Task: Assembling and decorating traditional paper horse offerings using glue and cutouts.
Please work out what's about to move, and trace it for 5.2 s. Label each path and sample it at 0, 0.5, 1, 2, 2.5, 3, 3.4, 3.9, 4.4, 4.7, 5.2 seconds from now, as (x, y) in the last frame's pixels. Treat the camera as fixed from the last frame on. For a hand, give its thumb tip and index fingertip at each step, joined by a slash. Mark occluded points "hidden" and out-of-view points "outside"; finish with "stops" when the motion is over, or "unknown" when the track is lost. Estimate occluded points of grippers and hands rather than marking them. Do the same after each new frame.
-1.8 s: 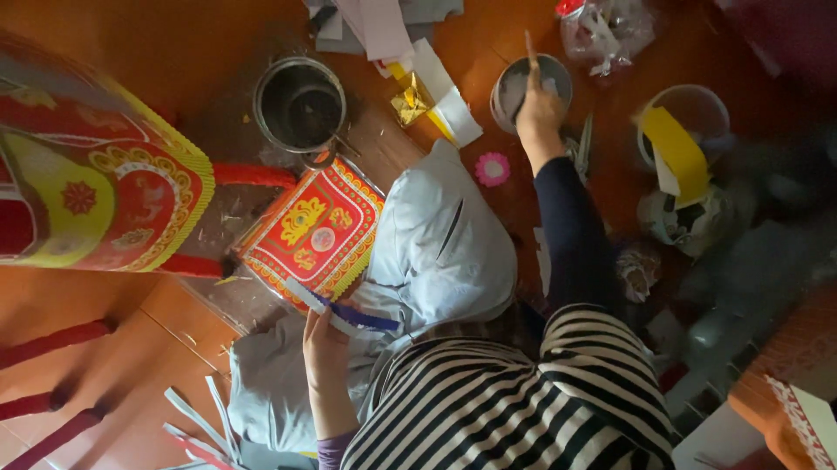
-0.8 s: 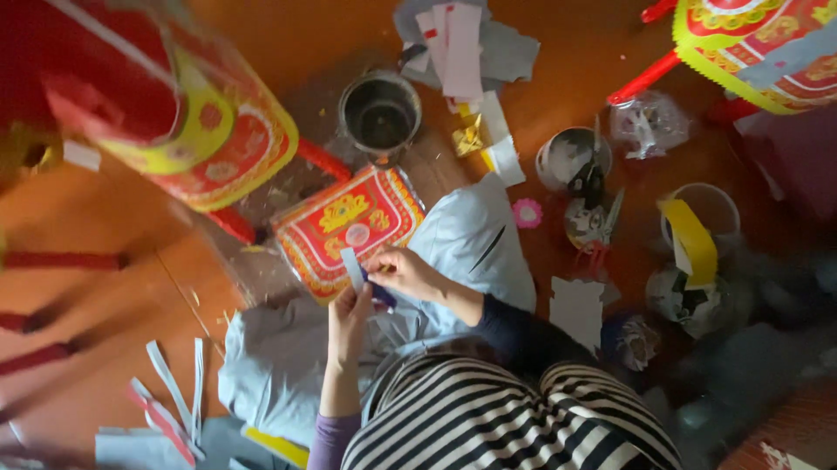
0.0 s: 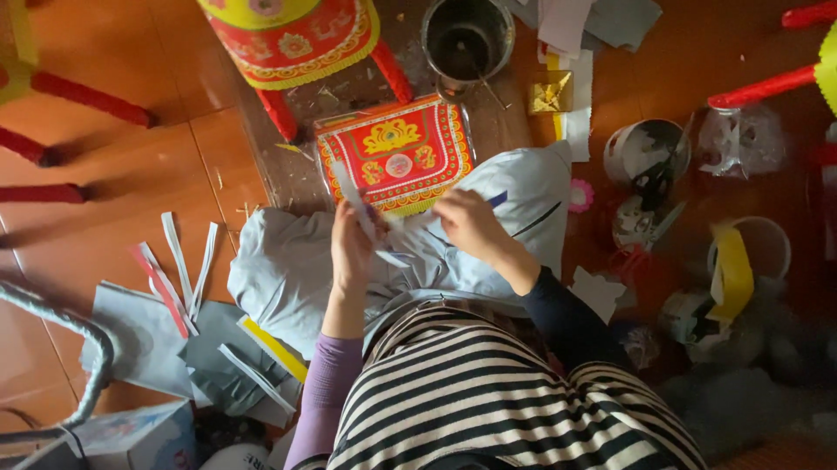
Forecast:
red paper horse: (294, 33) (294, 33) (294, 33) (294, 33) (294, 33) (294, 33) (294, 33) (294, 33) outside outside outside
blue serrated paper strip: (373, 225) (414, 268) (412, 260) (374, 186) (377, 91) outside outside outside outside outside outside
white-backed serrated paper strips: (351, 193) (431, 230) (668, 147) (653, 151) stops
left hand: (350, 209)/(361, 197) (426, 257)/(430, 245) (411, 240)/(415, 229) (305, 230)/(304, 212) (177, 206)/(179, 176) outside outside outside outside outside outside
right hand: (443, 214)/(439, 210) (453, 200)/(450, 200) (671, 184)/(680, 183) (473, 167)/(470, 154) outside outside outside outside outside outside outside

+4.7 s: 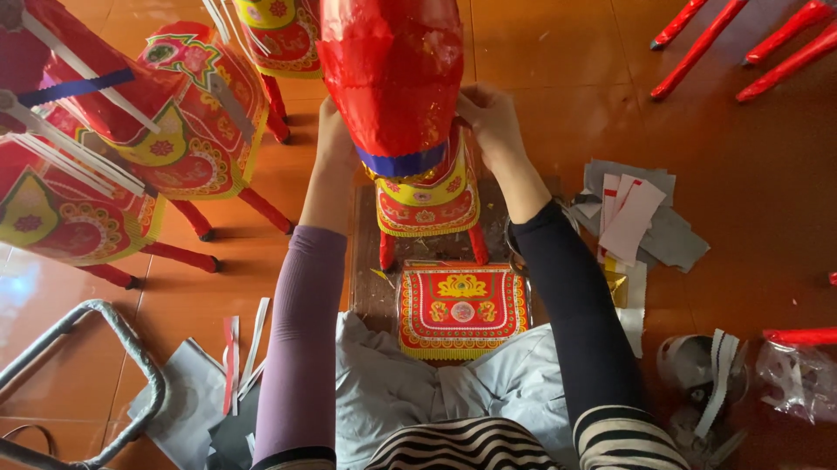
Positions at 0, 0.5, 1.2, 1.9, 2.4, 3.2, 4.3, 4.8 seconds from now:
red paper horse: (416, 137) (422, 137) (442, 116) (428, 127) (410, 111) (417, 129) (426, 168) (426, 168)
blue serrated paper strip: (403, 163) (417, 157) (472, 126) (442, 129) (406, 126) (413, 132) hidden hidden
white paper tassel strips: (272, 351) (272, 351) (272, 351) (272, 351) (272, 351) (272, 351) (272, 351) (230, 363)
left hand: (366, 91)/(371, 79) (377, 93)/(377, 73) (414, 68)/(416, 71) (374, 88)/(384, 78) (377, 109)/(381, 84) (349, 97)/(381, 78) (252, 325)/(250, 322) (296, 323)/(290, 320)
right hand: (454, 92)/(449, 95) (466, 90)/(463, 90) (431, 128)/(433, 103) (489, 87)/(481, 78) (451, 100)/(435, 81) (464, 98)/(447, 74) (503, 306)/(502, 300) (488, 330)/(492, 305)

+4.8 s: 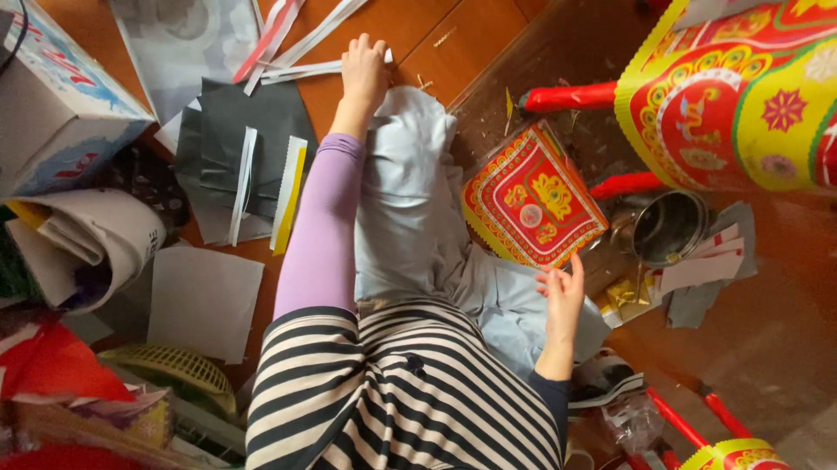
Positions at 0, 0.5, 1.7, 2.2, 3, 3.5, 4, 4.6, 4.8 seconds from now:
white paper tassel strips: (320, 68) (312, 32) (607, 229) (572, 236) (577, 222) (665, 248) (657, 253) outside outside
white paper tassel strips: hidden hidden hidden hidden hidden hidden (633, 221) (774, 245) outside
thin glue stick: hidden hidden hidden (659, 279) (640, 256) (698, 243) (744, 310) hidden hidden
left hand: (386, 65)/(384, 54) (365, 10)/outside (574, 207)/(573, 198) (548, 191)/(554, 194) (550, 202)/(551, 197) (635, 227)/(639, 217) (622, 229)/(632, 220) outside outside
right hand: (554, 271)/(574, 254) (540, 270)/(557, 254) (582, 223)/(586, 209) (674, 225)/(679, 220) (667, 192)/(671, 186) (687, 252)/(699, 240) (653, 270)/(671, 251) outside outside

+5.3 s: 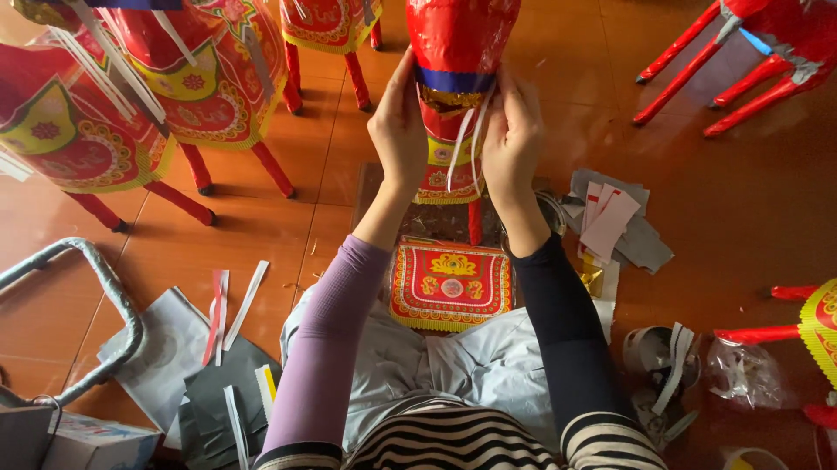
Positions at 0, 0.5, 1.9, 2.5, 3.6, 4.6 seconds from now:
white paper tassel strips: (416, 85) (413, 92) (416, 132) (421, 146) stops
white paper tassel strips: (466, 144) (461, 143) (460, 137) (454, 159) stops
left hand: (412, 85)/(407, 51) (405, 87)/(405, 55) (377, 90)/(381, 51) (359, 176)/(352, 162) (417, 292)/(422, 291) (415, 298)/(419, 296)
right hand: (502, 98)/(502, 64) (499, 79)/(498, 67) (491, 95)/(481, 70) (555, 233)/(559, 221) (644, 384)/(648, 377) outside

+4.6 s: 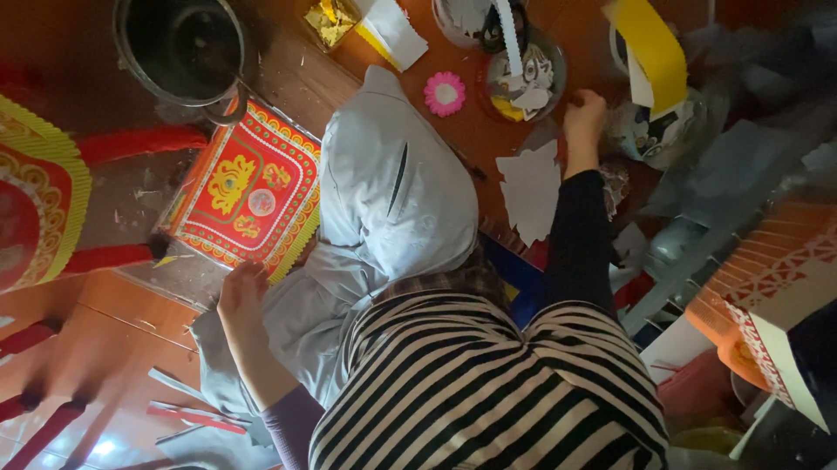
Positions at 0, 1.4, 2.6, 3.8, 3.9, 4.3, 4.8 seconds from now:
thin glue stick: (259, 99) (259, 99) (259, 99) (313, 33) (305, 35) (219, 186) (259, 56)
small gold paper rosette: hidden (520, 93) (292, 222) (265, 251) (262, 251) (196, 239) (178, 271)
left hand: (246, 275)/(250, 262) (250, 273)/(252, 259) (288, 231)/(285, 229) (265, 253)/(266, 249) (260, 256)/(259, 249) (193, 253)/(182, 240) (189, 268)/(185, 255)
right hand: (575, 98)/(583, 87) (526, 92)/(525, 84) (300, 219)/(294, 217) (210, 43)/(212, 43) (202, 53)/(202, 54) (180, 239)/(168, 238) (197, 277)/(166, 295)

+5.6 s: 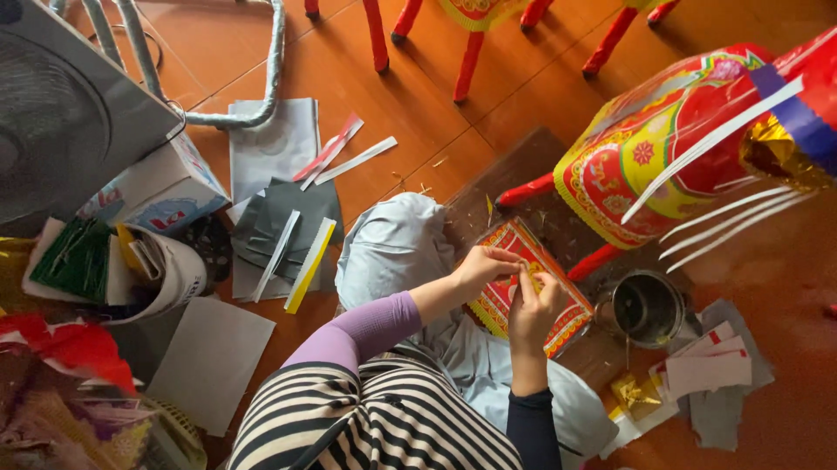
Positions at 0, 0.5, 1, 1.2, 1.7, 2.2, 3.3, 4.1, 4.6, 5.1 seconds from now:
white paper tassel strips: (713, 144) (713, 144) (713, 144) (713, 144) (713, 144) (713, 144) (713, 144) (697, 184) hidden hidden
small gold paper rosette: (521, 268) (517, 231) (761, 81) (813, 66) (806, 70) (797, 73) (779, 72) hidden hidden hidden
small gold paper rosette: hidden (583, 277) outside outside outside outside outside hidden hidden hidden
left hand: (518, 264)/(521, 261) (512, 234)/(520, 232) (725, 92)/(745, 66) (781, 78)/(804, 53) (770, 88)/(811, 56) (750, 87)/(801, 63) (742, 70)/(777, 62) (704, 147)/(711, 140) (709, 152)/(738, 128) (741, 129)/(746, 122)
right hand: (518, 279)/(523, 264) (580, 287)/(583, 274) outside outside outside outside outside (716, 219)/(731, 203) (725, 179)/(781, 142) (732, 170)/(774, 137)

